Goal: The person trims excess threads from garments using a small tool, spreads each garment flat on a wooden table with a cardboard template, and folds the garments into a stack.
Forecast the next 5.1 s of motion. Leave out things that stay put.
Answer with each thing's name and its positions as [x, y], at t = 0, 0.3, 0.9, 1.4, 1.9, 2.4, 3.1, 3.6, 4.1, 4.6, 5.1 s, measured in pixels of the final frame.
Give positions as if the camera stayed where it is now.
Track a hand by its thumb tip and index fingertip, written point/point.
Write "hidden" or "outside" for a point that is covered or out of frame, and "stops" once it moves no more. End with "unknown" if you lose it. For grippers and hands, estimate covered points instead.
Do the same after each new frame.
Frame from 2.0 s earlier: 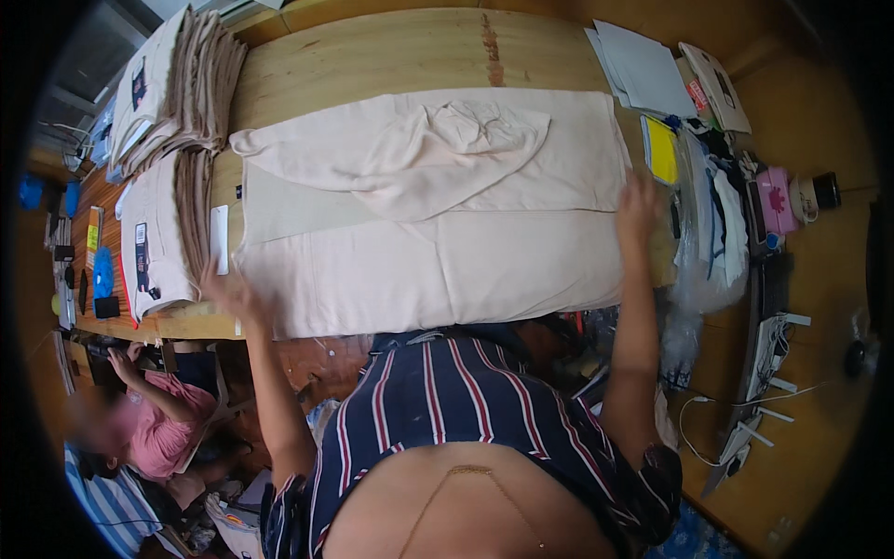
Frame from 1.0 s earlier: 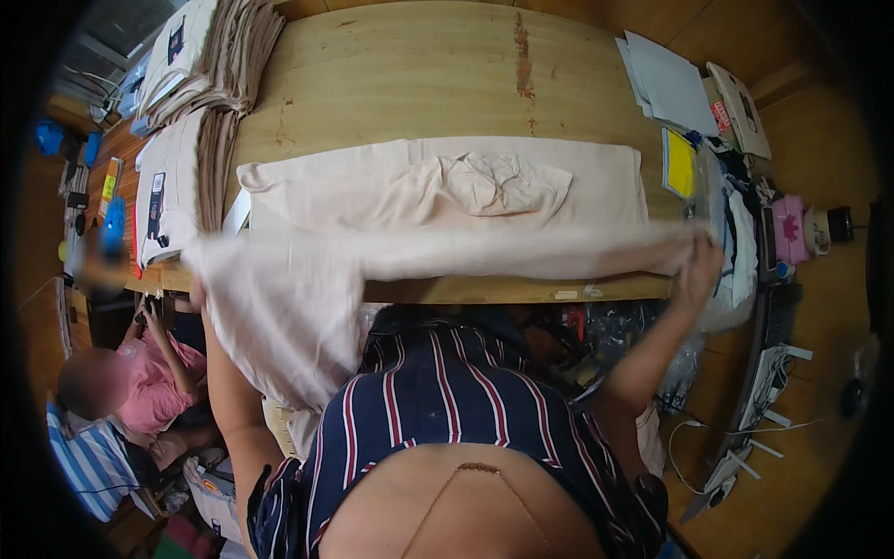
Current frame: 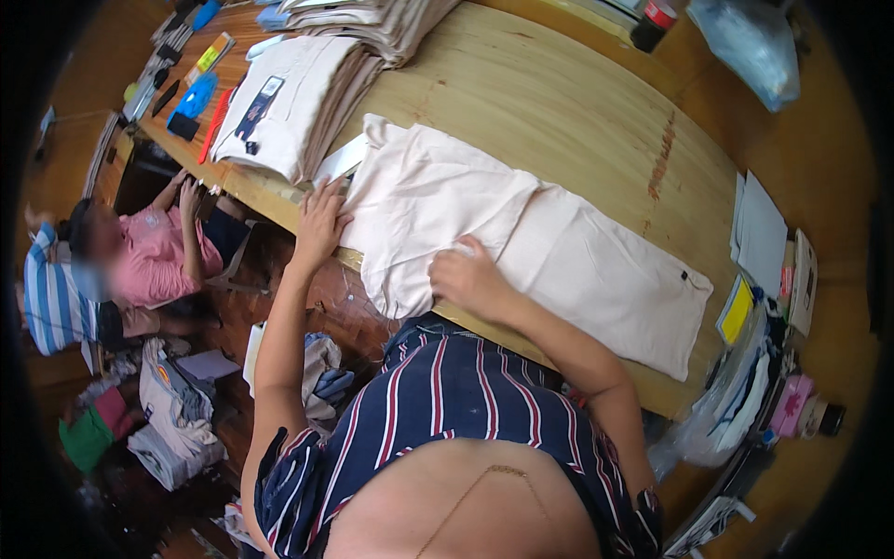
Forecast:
cream long-sleeved blouse: [510, 245] [498, 235] [505, 226] [512, 241] [537, 250] [529, 253] [487, 228] [486, 227] [480, 222] [478, 227] [504, 245]
left hand: [348, 216]/[342, 197] [345, 208]/[345, 186] [349, 212]/[352, 159] [335, 213]/[349, 156] [374, 240]/[391, 176] [478, 232]/[490, 193] [573, 205]/[578, 217] [571, 283]/[590, 240] [570, 341]/[597, 317] [583, 301]/[594, 283] [430, 244]/[409, 236]
right hand: [445, 293]/[436, 272] [587, 107]/[589, 102] [546, 66]/[553, 63] [679, 297]/[673, 296] [686, 323]/[688, 314] [641, 361]/[656, 374] [566, 306]/[565, 293] [586, 327]/[586, 308] [600, 239]/[590, 212] [662, 265]/[669, 249] [504, 161]/[509, 157]

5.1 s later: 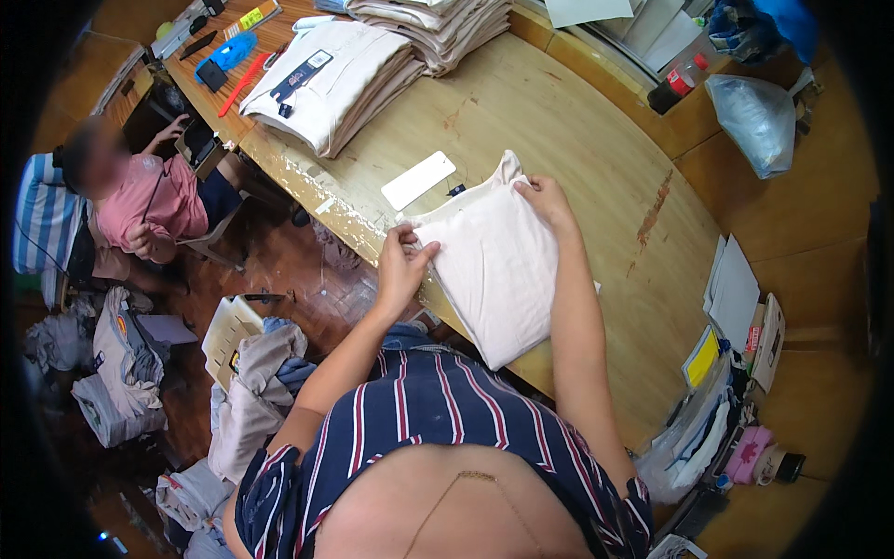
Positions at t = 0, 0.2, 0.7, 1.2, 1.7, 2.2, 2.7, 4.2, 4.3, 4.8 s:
cream long-sleeved blouse: [496, 266] [489, 264] [496, 257] [495, 261] [491, 274] [495, 272] [496, 270] [550, 221] [531, 240] [525, 249]
left hand: [434, 246]/[415, 234] [426, 231]/[411, 230] [431, 194]/[417, 190] [425, 190]/[425, 188] [437, 187]/[441, 178] [441, 183]/[435, 178] [441, 174]/[441, 180] [481, 215]/[493, 212] [444, 286]/[458, 278] [484, 311]/[514, 288]
right hand: [514, 186]/[518, 185] [520, 175]/[525, 170] [598, 246]/[602, 246] [563, 315]/[565, 311] [564, 224]/[563, 215] [558, 208]/[556, 197] [563, 201]/[558, 204] [594, 290]/[601, 268] [552, 328]/[551, 322] [549, 271]/[536, 251]

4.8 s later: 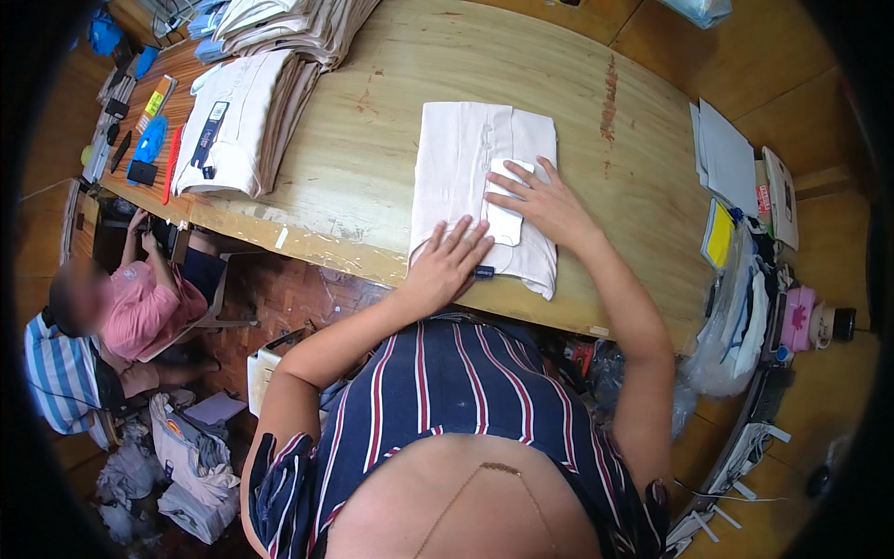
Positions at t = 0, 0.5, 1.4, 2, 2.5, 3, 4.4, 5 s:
cream long-sleeved blouse: [485, 193] [489, 194] [486, 192] [482, 195] [477, 196] [212, 107] [227, 119] [227, 119]
cream long-sleeved blouse: hidden hidden hidden [611, 481] [611, 481] [611, 481] [611, 481] outside
left hand: [470, 271]/[489, 237] [455, 282]/[453, 264] [492, 207]/[476, 199] [496, 199]/[488, 185] [426, 240]/[386, 204] [173, 167]/[164, 158] [343, 38]/outside [618, 407]/[656, 396]
right hand: [518, 205]/[496, 191] [510, 116]/[488, 110] [530, 234]/[534, 215] [528, 233]/[541, 217] [523, 248]/[520, 227] [277, 150]/[286, 121] [464, 545]/[459, 550] [475, 544]/[468, 541]

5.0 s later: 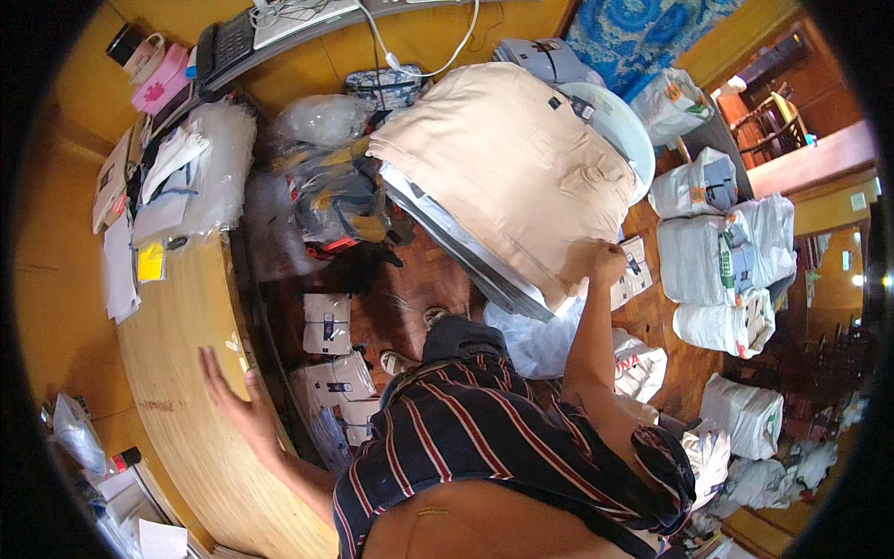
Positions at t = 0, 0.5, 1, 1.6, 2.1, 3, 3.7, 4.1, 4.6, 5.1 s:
cream long-sleeved blouse: [510, 168] [449, 197] [377, 254] [356, 271] [411, 429] [268, 418] [239, 400] stops
left hand: [245, 367]/[208, 349] [326, 370]/[286, 349] [291, 436]/[275, 421] [263, 439]/[239, 424] outside [274, 527]/[258, 529] [280, 494]/[274, 498] [291, 496]/[288, 502] [272, 499]/[270, 503] [269, 519]/[269, 521]
right hand: [604, 239]/[605, 246] [460, 130]/[451, 127] [351, 377]/[322, 347] [465, 170]/[451, 147] [277, 173]/[246, 181] [212, 370]/[190, 361] [256, 479]/[256, 488] [265, 481]/[263, 489] [254, 489]/[252, 490] [246, 490]/[242, 491]

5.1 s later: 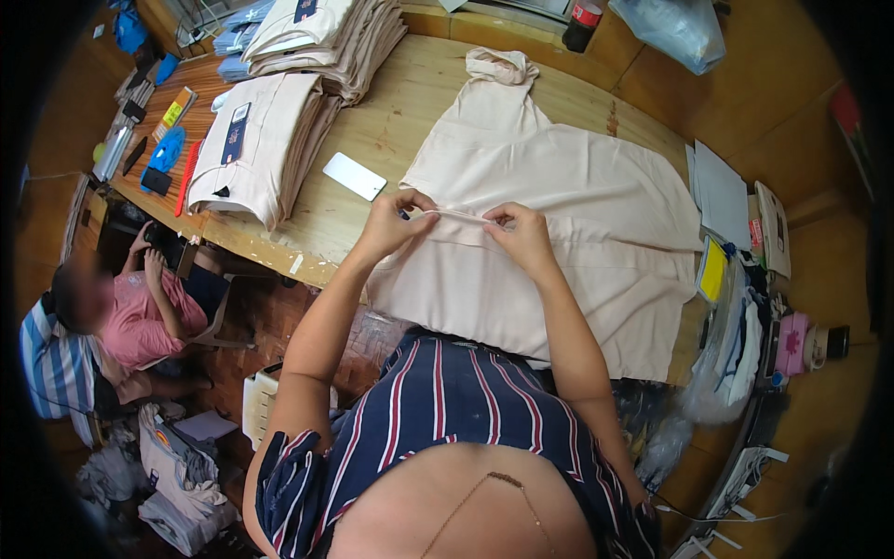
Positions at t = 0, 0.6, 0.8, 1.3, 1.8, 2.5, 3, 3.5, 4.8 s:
cream long-sleeved blouse: [545, 231] [546, 231] [537, 245] [541, 250] [534, 224] [593, 65] [532, 229] [527, 243] [526, 245]
left hand: [432, 217]/[429, 212] [429, 215]/[426, 201] [407, 206]/[398, 185] [429, 152]/[410, 139] [309, 45]/[334, 50] [204, 49]/[224, 9] [357, 275]/[376, 252] [362, 405]/[371, 399] [399, 145]/[399, 124]
right hand: [487, 226]/[488, 217] [492, 229]/[494, 211] [590, 232]/[611, 209] [686, 275]/[693, 280] [773, 253]/[758, 231] [800, 237]/[800, 234] [647, 323]/[663, 321] [645, 383]/[669, 347] [650, 192]/[661, 185]

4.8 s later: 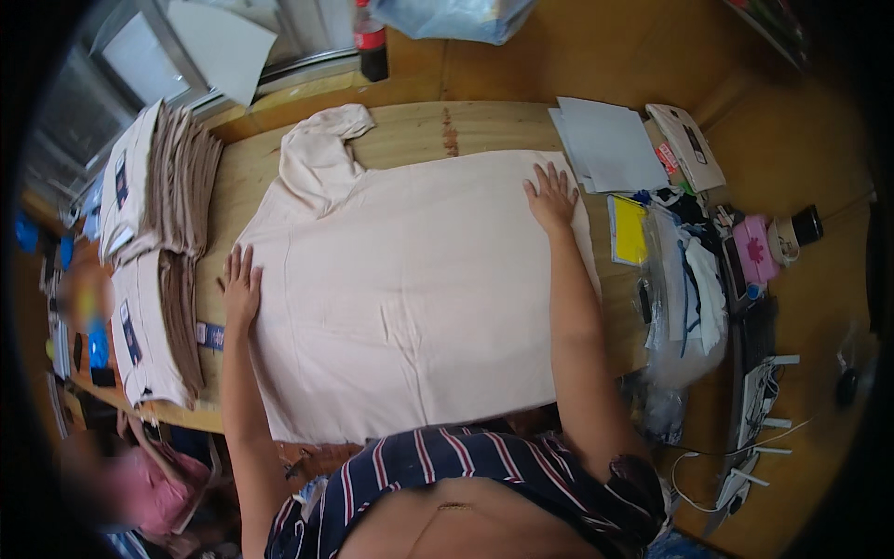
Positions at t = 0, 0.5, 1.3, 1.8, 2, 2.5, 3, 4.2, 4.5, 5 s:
small black thread snips: [645, 300] [645, 300] [645, 300] [642, 288] [578, 244] [491, 221] [557, 217] hidden hidden hidden
pale cardboard template sheet: [612, 144] [612, 144] [612, 144] [612, 144] [612, 144] [612, 144] [612, 144] [612, 144] [600, 133] [697, 126]
right hand: [525, 184]/[535, 168] [476, 147]/[482, 147] [650, 281]/[645, 281] [635, 305]/[645, 294] [565, 261]/[576, 248] [494, 235]/[503, 214] [553, 224]/[563, 211] [620, 209]/[635, 198] [598, 172]/[611, 159] [658, 168]/[671, 164]

